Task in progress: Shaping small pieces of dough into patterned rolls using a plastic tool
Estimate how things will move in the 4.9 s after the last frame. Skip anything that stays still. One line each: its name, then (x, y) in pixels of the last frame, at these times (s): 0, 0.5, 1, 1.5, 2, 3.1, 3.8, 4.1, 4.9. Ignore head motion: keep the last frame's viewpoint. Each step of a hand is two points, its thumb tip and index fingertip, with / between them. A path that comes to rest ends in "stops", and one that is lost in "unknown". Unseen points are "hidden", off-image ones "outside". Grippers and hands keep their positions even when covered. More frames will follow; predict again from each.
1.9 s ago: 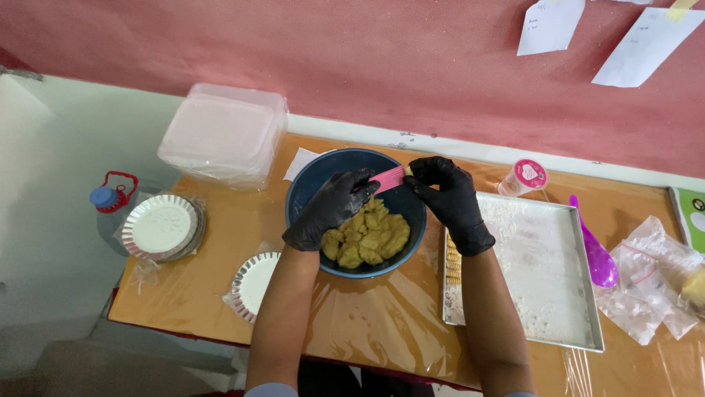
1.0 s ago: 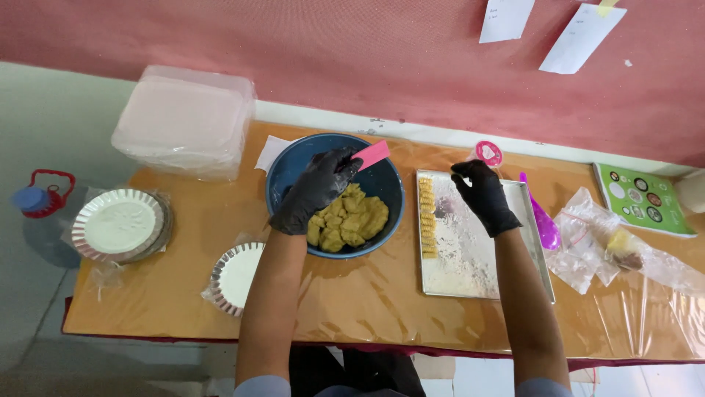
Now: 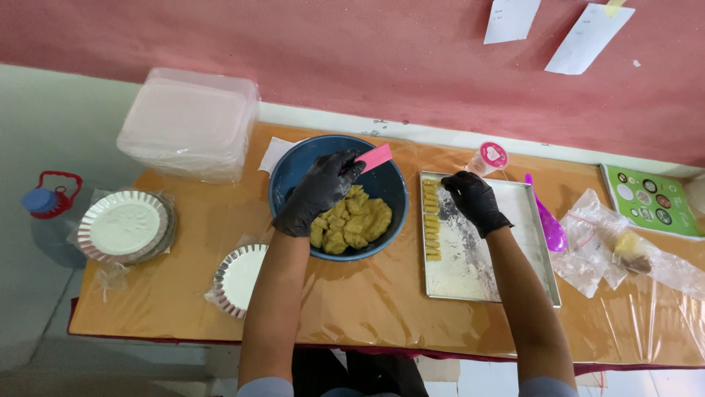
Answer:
pink ridged plastic tool: (373, 159) (372, 151) (344, 122) (327, 118) (329, 118) (351, 143) (355, 144) (356, 146) (334, 134)
small piece of yellow dough: hidden hidden hidden hidden hidden (372, 156) (369, 155) (369, 158) (413, 142)
left hand: (365, 166)/(361, 153) (363, 159)/(358, 148) (340, 134)/(333, 124) (325, 133)/(316, 124) (326, 136)/(318, 124) (374, 163)/(363, 155) (378, 165)/(367, 145) (370, 165)/(368, 147) (353, 150)/(348, 141)
right hand: (447, 186)/(445, 184) (450, 171)/(450, 169) (398, 184)/(393, 177) (329, 174)/(329, 170) (332, 176)/(339, 162) (376, 167)/(388, 133) (374, 165)/(377, 148) (372, 167)/(379, 151) (410, 147)/(417, 140)

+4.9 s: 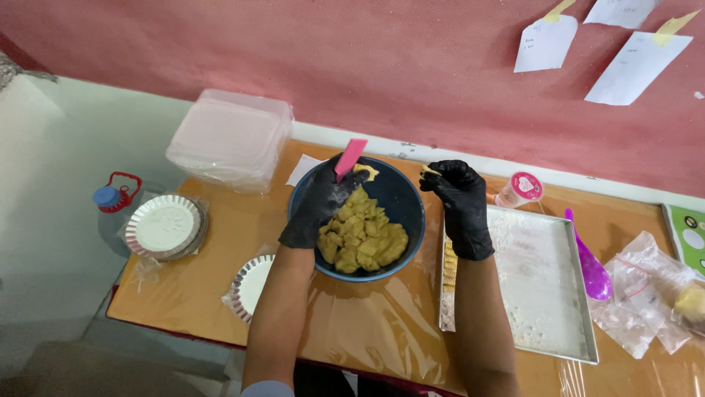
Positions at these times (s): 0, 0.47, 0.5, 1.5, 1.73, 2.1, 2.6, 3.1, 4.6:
pink ridged plastic tool: (350, 158) (367, 166) (368, 167) (383, 186) (382, 184) (386, 181) (387, 181) (381, 182) (380, 181)
small piece of yellow dough: (430, 170) (419, 172) (415, 173) (385, 188) (386, 187) (387, 186) stops
left hand: (368, 175)/(364, 165) (369, 178)/(364, 174) (368, 180)/(365, 177) (370, 205)/(375, 178) (382, 193)/(385, 178) (381, 186)/(381, 179) (379, 187)/(383, 177) (387, 197)/(389, 182) (385, 187)/(385, 172)
right hand: (426, 175)/(434, 168) (413, 176)/(422, 169) (412, 176)/(420, 170) (389, 191)/(392, 179) (392, 189)/(393, 178) (395, 187)/(404, 156) (389, 187)/(397, 166) (386, 184)/(392, 173) (396, 187)/(399, 172)

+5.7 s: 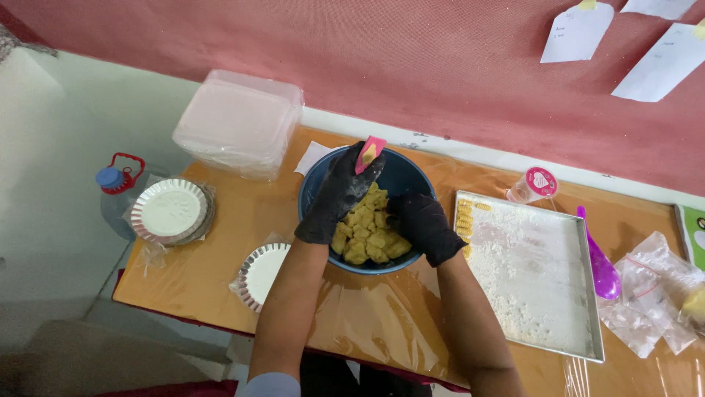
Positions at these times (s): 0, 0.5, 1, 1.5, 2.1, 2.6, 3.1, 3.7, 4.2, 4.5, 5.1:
pink ridged plastic tool: (370, 154) (381, 167) (380, 166) (376, 162) (362, 154) (378, 166) (377, 166) (379, 164) (388, 169) (393, 168) (406, 173)
small piece of yellow dough: (369, 154) (381, 167) (379, 167) (374, 163) (361, 155) (377, 168) (376, 168) (379, 164) (392, 163) (398, 161) (408, 173)
small pinch of yellow dough: hidden (400, 179) (394, 175) (396, 174) (430, 161) (405, 176) (401, 174) (425, 165) (408, 173) hidden hidden
left hand: (382, 163)/(368, 147) (400, 186)/(396, 169) (391, 183)/(388, 166) (390, 175)/(385, 162) (375, 165)/(370, 155) (399, 183)/(396, 165) (398, 180)/(393, 164) (385, 181)/(380, 150) (377, 179)/(387, 162) (382, 173)/(393, 158) (393, 186)/(402, 165)
right hand: (387, 221)/(392, 202) (414, 184)/(413, 166) (408, 186)/(408, 170) (411, 180)/(413, 169) (437, 168)/(445, 156) (418, 176)/(421, 165) (416, 170)/(417, 168) (427, 164)/(433, 161) (412, 171)/(420, 165) (402, 177)/(408, 169) (398, 179)/(423, 142)

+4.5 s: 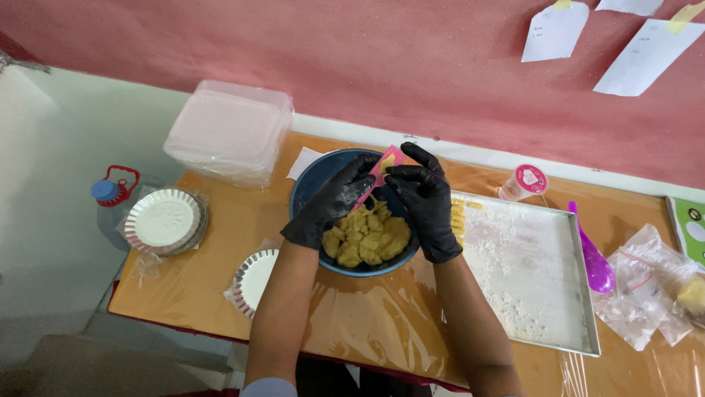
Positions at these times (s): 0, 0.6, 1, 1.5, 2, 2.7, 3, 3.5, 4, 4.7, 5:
pink ridged plastic tool: (382, 170) (394, 174) (400, 174) (390, 177) (385, 177) (378, 174) (383, 173) stops
small piece of yellow dough: (387, 163) (396, 174) (402, 174) (392, 179) (386, 179) stops
left hand: (371, 175)/(382, 160) (381, 188)/(390, 167) (389, 188)/(398, 164) (392, 188)/(395, 177) (396, 186)/(400, 180) (385, 173)/(382, 174) (384, 173)/(383, 169) (380, 170)/(383, 166) (376, 175)/(379, 168) (383, 179)/(384, 172) (382, 182)/(385, 172)
right hand: (389, 178)/(395, 170) (386, 181)/(409, 143) (390, 182)/(404, 155) (405, 174)/(402, 172) (403, 178)/(396, 175) (392, 171)/(386, 184) (400, 169)/(394, 170) stops

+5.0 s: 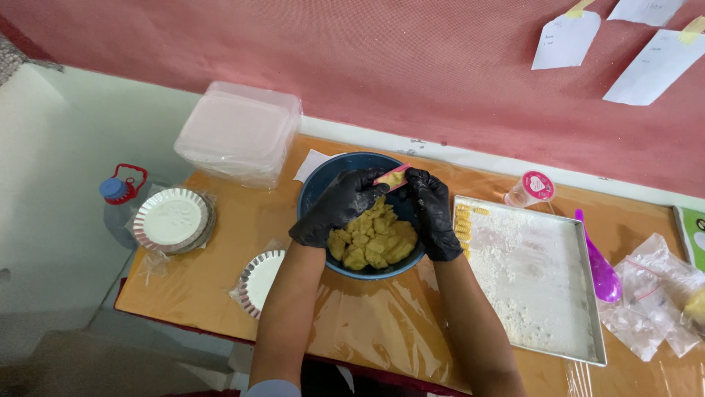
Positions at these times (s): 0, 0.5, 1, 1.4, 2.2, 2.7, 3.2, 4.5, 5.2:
left hand: (390, 185)/(393, 176) (386, 182)/(389, 176) (392, 176)/(393, 187) (391, 185)/(389, 194) (392, 189)/(396, 181) (388, 185)/(394, 173) (383, 182)/(391, 173) (383, 182)/(392, 178) (384, 183)/(393, 179)
right hand: (411, 172)/(406, 178) (409, 171)/(404, 178) (405, 175)/(400, 180) (405, 175)/(399, 180) (411, 173)/(405, 176) (390, 177)/(393, 180) (391, 176)/(395, 183) (389, 179)/(400, 183) (395, 176)/(401, 184)

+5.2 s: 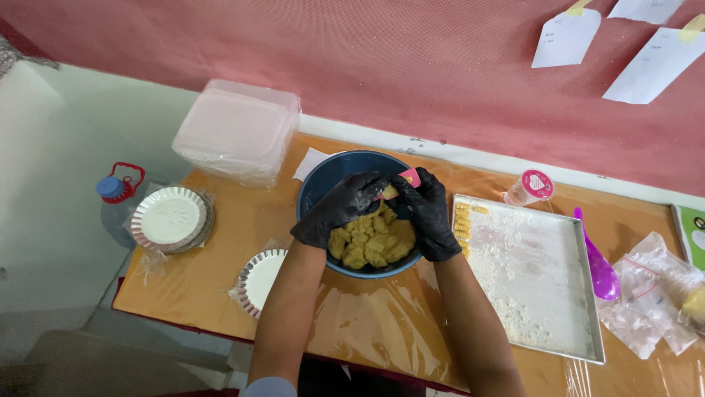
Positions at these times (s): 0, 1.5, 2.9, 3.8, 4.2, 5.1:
pink ridged plastic tool: (402, 182) (399, 180) (397, 176) (395, 175) (385, 158) (365, 142)
small piece of yellow dough: (393, 189) (395, 182) (393, 179) (394, 176) (385, 158) (366, 138)
left hand: (382, 181)/(391, 177) (380, 187)/(385, 176) (382, 189)/(382, 172) (377, 172)/(376, 161) (377, 161)/(376, 153) (362, 151)/(367, 151)
right hand: (394, 174)/(400, 182) (398, 173)/(399, 179) (392, 172)/(393, 177) (411, 177)/(400, 171) (411, 174)/(400, 165) (405, 180)/(395, 172)

